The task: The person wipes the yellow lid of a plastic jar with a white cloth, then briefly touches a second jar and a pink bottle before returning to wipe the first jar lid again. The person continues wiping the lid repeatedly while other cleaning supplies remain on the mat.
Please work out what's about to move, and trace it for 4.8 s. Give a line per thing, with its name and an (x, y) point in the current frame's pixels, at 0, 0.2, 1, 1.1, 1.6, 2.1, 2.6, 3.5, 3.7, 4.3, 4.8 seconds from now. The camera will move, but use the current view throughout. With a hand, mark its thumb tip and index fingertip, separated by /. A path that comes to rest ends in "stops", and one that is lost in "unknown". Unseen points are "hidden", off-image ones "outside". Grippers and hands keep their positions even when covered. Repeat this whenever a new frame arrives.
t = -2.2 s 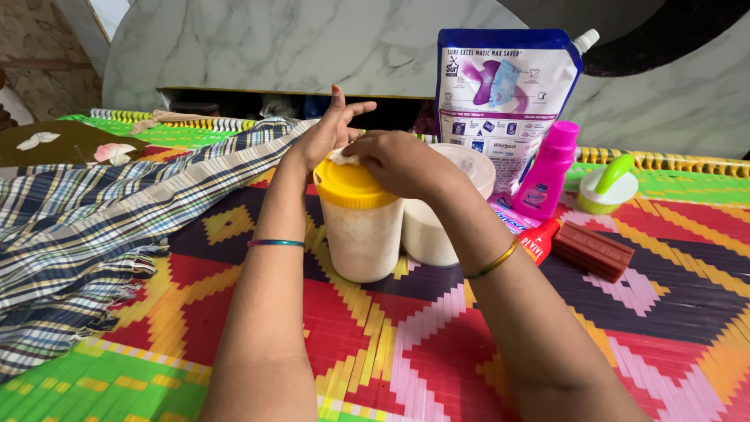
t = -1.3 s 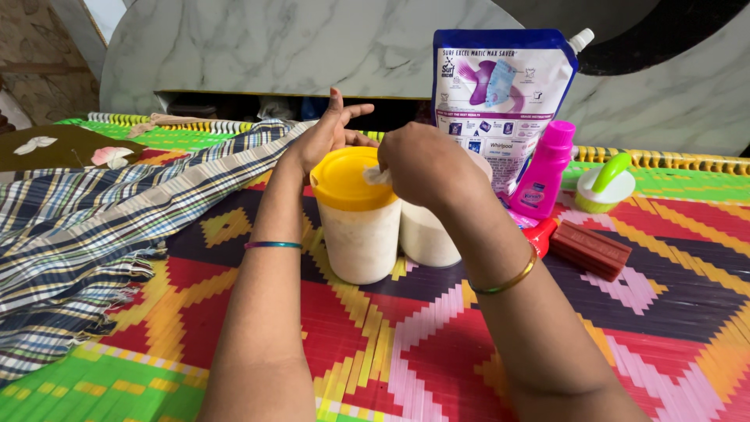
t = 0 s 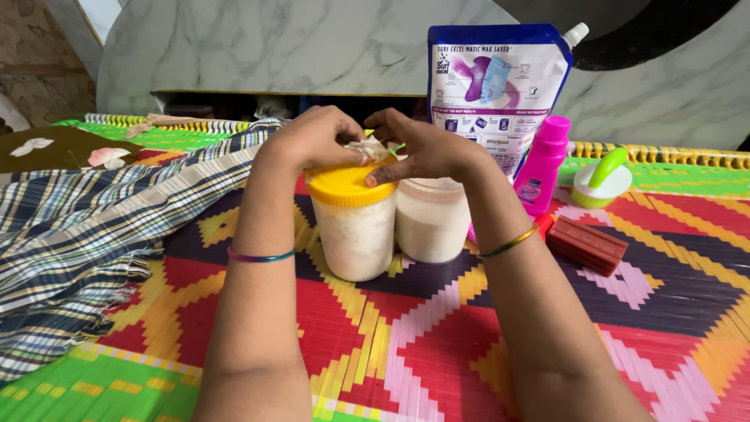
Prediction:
white cloth: (373, 150) (388, 155) (349, 137) (343, 139) (338, 139) (383, 149) (364, 176) (371, 139) (348, 144) (395, 162) (354, 134)
left hand: (362, 160)/(360, 141) (376, 164)/(381, 146) (341, 142)/(343, 130) (330, 144)/(333, 133) (326, 148)/(325, 137) (369, 150)/(382, 138) (351, 187)/(356, 168) (366, 144)/(365, 131) (336, 152)/(338, 135) (370, 166)/(377, 152) (344, 141)/(346, 133)
right hand: (372, 185)/(369, 125) (382, 194)/(363, 120) (369, 192)/(365, 110) (369, 193)/(363, 112) (372, 195)/(363, 114) (386, 214)/(360, 110) (387, 213)/(357, 114) (382, 208)/(366, 110) (383, 211)/(362, 110) (389, 209)/(369, 129) (381, 209)/(362, 109)

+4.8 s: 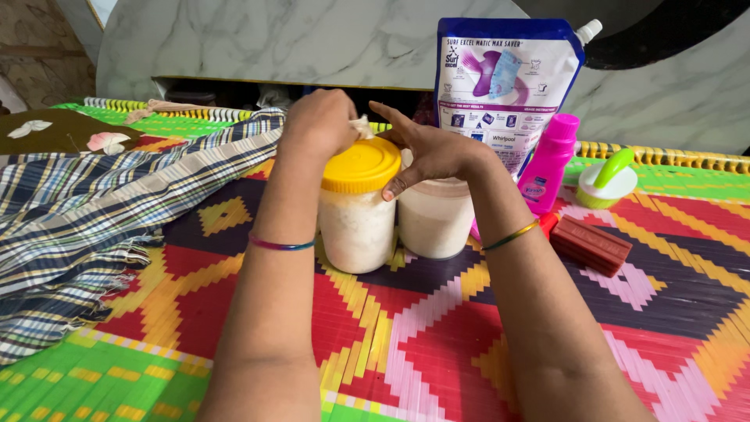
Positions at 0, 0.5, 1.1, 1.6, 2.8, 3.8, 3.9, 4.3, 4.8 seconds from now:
white cloth: (361, 127) (346, 157) (385, 138) (337, 147) (377, 160) (345, 153) (361, 159) (383, 136) (336, 142)
left hand: (351, 134)/(353, 125) (323, 153)/(321, 142) (361, 143)/(365, 133) (323, 155)/(313, 140) (358, 165)/(355, 150) (327, 164)/(317, 143) (340, 165)/(335, 149) (363, 142)/(363, 130) (314, 151)/(310, 136)

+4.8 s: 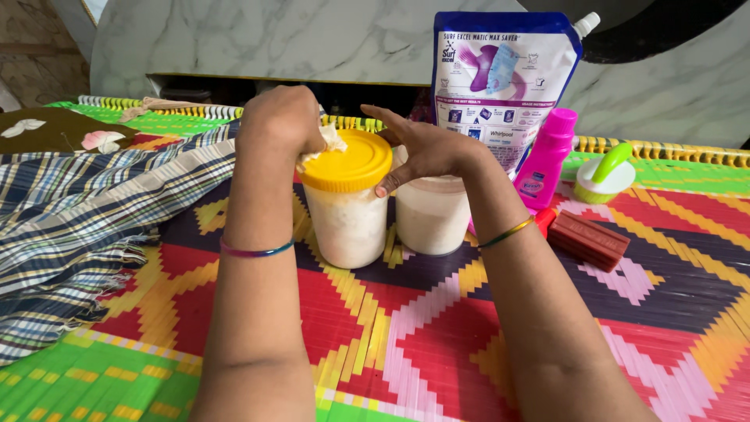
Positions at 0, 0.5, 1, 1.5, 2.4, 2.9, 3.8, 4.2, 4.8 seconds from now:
white cloth: (330, 140) (372, 153) (349, 126) (358, 156) (326, 143) (385, 134) (379, 132) (333, 127) (378, 132)
left hand: (309, 149)/(304, 133) (350, 155)/(354, 144) (339, 136)/(342, 119) (344, 165)/(344, 140) (312, 155)/(298, 136) (363, 139)/(372, 131) (358, 137)/(359, 128) (314, 141)/(309, 127) (357, 140)/(359, 128)

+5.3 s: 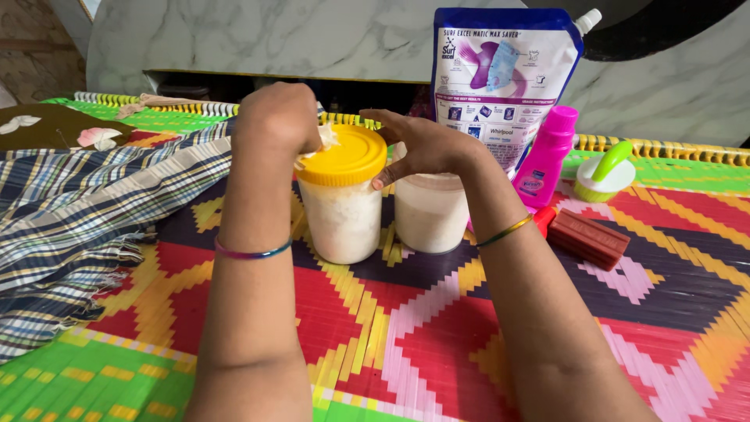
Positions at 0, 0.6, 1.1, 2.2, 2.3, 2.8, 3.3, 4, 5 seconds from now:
white cloth: (325, 138) (369, 128) (326, 137) (328, 126) (326, 133) (378, 135) (335, 121) (379, 129) (379, 135)
left hand: (309, 149)/(298, 131) (349, 131)/(349, 124) (310, 148)/(300, 130) (313, 140)/(308, 125) (311, 146)/(300, 128) (355, 137)/(358, 128) (325, 135)/(322, 122) (355, 135)/(356, 126) (355, 136)/(358, 127)

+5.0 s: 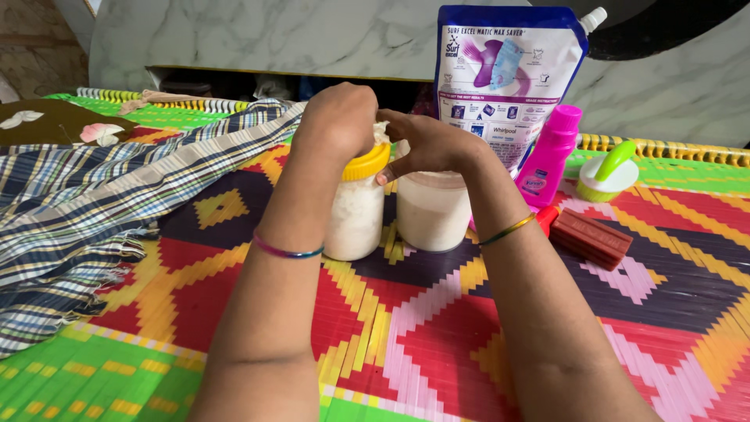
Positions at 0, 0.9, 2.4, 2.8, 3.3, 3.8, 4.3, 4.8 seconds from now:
white cloth: (381, 132) (374, 139) (331, 123) (370, 140) (342, 115) (371, 138) (349, 114) (359, 142)
left hand: (356, 134)/(360, 125) (352, 142)/(352, 130) (317, 135)/(311, 119) (353, 149)/(354, 132) (332, 128)/(327, 115) (346, 139)/(348, 129) (343, 124)/(337, 114) (347, 153)/(344, 133)

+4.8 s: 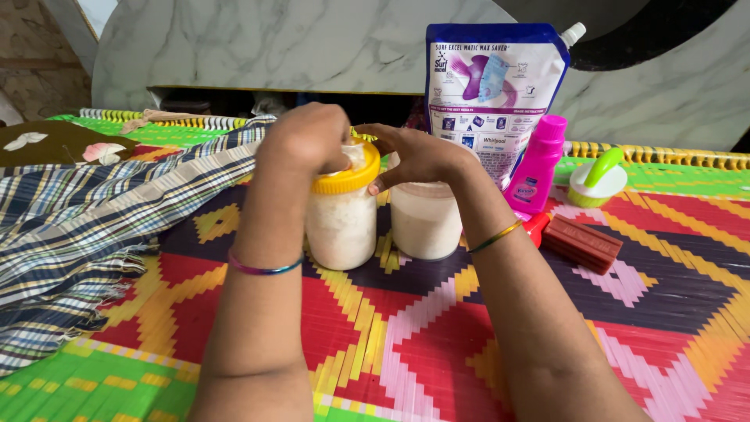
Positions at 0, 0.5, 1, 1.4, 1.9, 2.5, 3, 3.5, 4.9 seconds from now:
white cloth: (353, 156) (334, 131) (334, 161) (366, 141) (319, 135) (372, 147) (366, 136) stops
left hand: (341, 167)/(337, 148) (322, 141)/(322, 132) (321, 170)/(313, 152) (343, 145)/(346, 138) (303, 150)/(294, 136) (349, 142)/(352, 138) (347, 143)/(348, 135) (349, 142)/(352, 133) (355, 141)/(356, 131)
right hand: (372, 198)/(357, 126) (370, 196)/(358, 126) (370, 198)/(356, 126) (372, 192)/(367, 137) (369, 196)/(357, 127) (374, 193)/(364, 128) (375, 191)/(362, 139) stops

